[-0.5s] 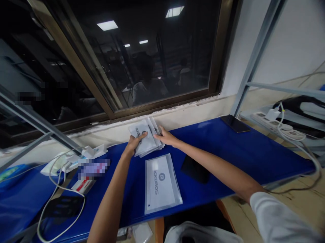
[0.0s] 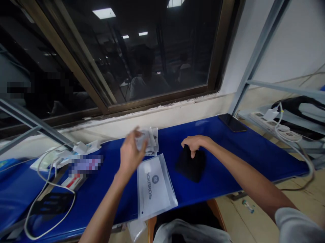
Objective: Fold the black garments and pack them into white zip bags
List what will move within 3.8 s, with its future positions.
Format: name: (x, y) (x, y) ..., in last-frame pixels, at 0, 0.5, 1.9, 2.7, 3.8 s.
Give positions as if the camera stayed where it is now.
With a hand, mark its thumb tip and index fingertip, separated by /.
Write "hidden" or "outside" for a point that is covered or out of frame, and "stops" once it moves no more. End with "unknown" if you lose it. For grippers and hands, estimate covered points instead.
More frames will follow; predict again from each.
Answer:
black garment: (191, 163) (175, 137) (171, 121) (197, 136) (204, 131)
left hand: (148, 144)/(142, 132) (169, 136)/(166, 121) (156, 126)/(166, 111) (180, 129)/(178, 103) (148, 107)/(147, 104)
right hand: (195, 158)/(186, 151) (175, 128)/(174, 125) (194, 100)/(194, 101) (178, 110)/(177, 106) (204, 88)/(205, 87)

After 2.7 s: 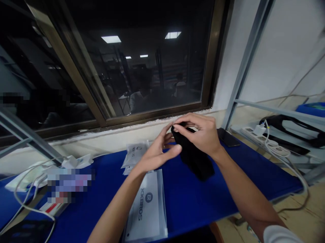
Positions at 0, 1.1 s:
black garment: (196, 155) (201, 148)
left hand: (179, 145)/(176, 120) (148, 123)/(147, 119)
right hand: (177, 127)/(176, 123) (199, 107)/(200, 106)

